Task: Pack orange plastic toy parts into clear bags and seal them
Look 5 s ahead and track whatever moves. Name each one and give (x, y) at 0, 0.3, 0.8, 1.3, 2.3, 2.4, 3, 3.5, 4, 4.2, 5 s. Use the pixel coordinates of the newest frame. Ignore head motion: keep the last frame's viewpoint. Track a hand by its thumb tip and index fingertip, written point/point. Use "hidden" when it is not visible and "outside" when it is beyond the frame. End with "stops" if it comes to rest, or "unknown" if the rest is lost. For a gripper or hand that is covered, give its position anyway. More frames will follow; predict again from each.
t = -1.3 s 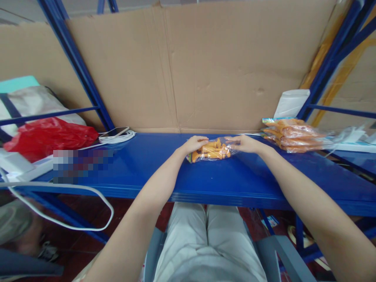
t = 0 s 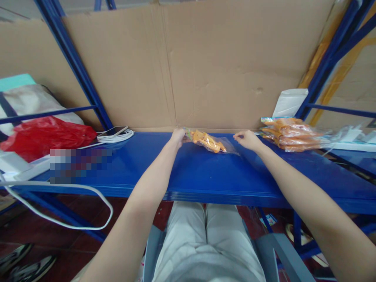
clear plastic bag with colorful header: (208, 142) (198, 135) (206, 133) (210, 130) (212, 122) (212, 122) (214, 119) (215, 121) (208, 103) (207, 104) (226, 130)
bunch of orange plastic toy parts: (207, 142) (200, 135) (210, 134) (211, 132) (210, 129) (210, 129) (211, 134) (208, 136) (208, 139) (207, 137) (206, 145)
left hand: (189, 132)/(191, 128) (181, 128)/(184, 125) (200, 127)/(204, 127) (195, 124)/(200, 132) (197, 110)/(198, 112) (197, 109)/(198, 111) (200, 100)/(200, 105) (200, 103)/(200, 110) (209, 127)/(204, 115) (211, 147)/(208, 126) (217, 154)/(219, 140)
right hand: (234, 137)/(229, 139) (226, 138)/(222, 136) (219, 132)/(216, 131) (221, 121)/(219, 125) (229, 107)/(225, 110) (228, 105)/(225, 108) (230, 98)/(228, 97) (221, 125)/(221, 126) (220, 114)/(218, 116) (220, 111)/(218, 114) (242, 126)/(239, 125)

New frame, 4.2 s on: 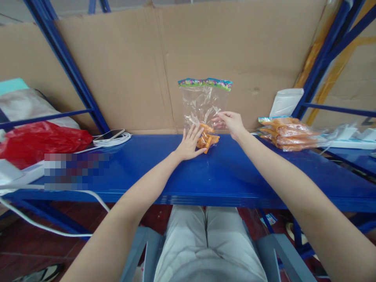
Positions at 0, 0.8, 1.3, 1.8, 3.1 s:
clear plastic bag with colorful header: (204, 106) (224, 131) (230, 130) (233, 123) (233, 127)
bunch of orange plastic toy parts: (205, 139) (204, 147) (204, 143) (204, 142) (201, 141)
left hand: (210, 148)/(206, 128) (216, 155)/(217, 141) (214, 149)/(212, 142) (204, 143)/(206, 140) (195, 144)/(200, 138)
right hand: (217, 113)/(216, 115) (239, 127)/(236, 125) (241, 125)/(241, 123) (250, 123)/(251, 119) (246, 124)/(248, 122)

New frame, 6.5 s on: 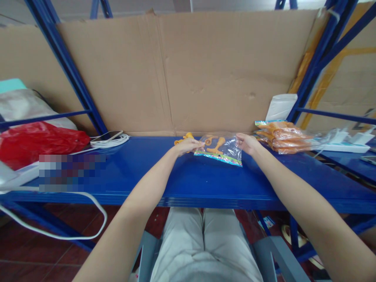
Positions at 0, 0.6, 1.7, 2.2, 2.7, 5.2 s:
clear plastic bag with colorful header: (220, 149) (213, 152) (225, 134) (223, 135) (223, 133) (130, 138)
left hand: (207, 143)/(201, 150) (205, 151)/(205, 150) (205, 138)/(209, 144) (205, 145)/(204, 144) (206, 144)/(203, 143) (148, 146)/(143, 143)
right hand: (234, 136)/(238, 134) (231, 138)/(230, 138) (247, 127)/(249, 130) (247, 128)/(248, 130) (247, 127)/(248, 130) (234, 132)/(237, 132)

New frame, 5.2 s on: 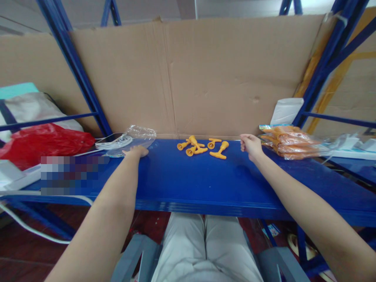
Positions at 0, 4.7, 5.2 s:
left hand: (151, 149)/(146, 145) (166, 145)/(165, 140) (166, 144)/(165, 140)

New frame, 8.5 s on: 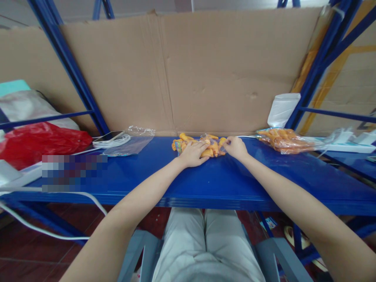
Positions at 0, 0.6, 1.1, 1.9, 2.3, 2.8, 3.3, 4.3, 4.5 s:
left hand: (208, 157)/(209, 145) (210, 160)/(212, 149) (212, 162)/(215, 151) (214, 164)/(219, 153) (214, 164)/(219, 152) (214, 163)/(219, 152) (214, 161)/(218, 151) (185, 142)/(184, 137) (183, 146)/(184, 144)
right hand: (226, 144)/(223, 147) (227, 142)/(225, 142) (225, 142)/(223, 144) (224, 143)/(226, 144) (229, 143)/(229, 146) (229, 139)/(228, 135) (222, 145)/(217, 140) (209, 158)/(203, 150) (210, 155)/(204, 150)

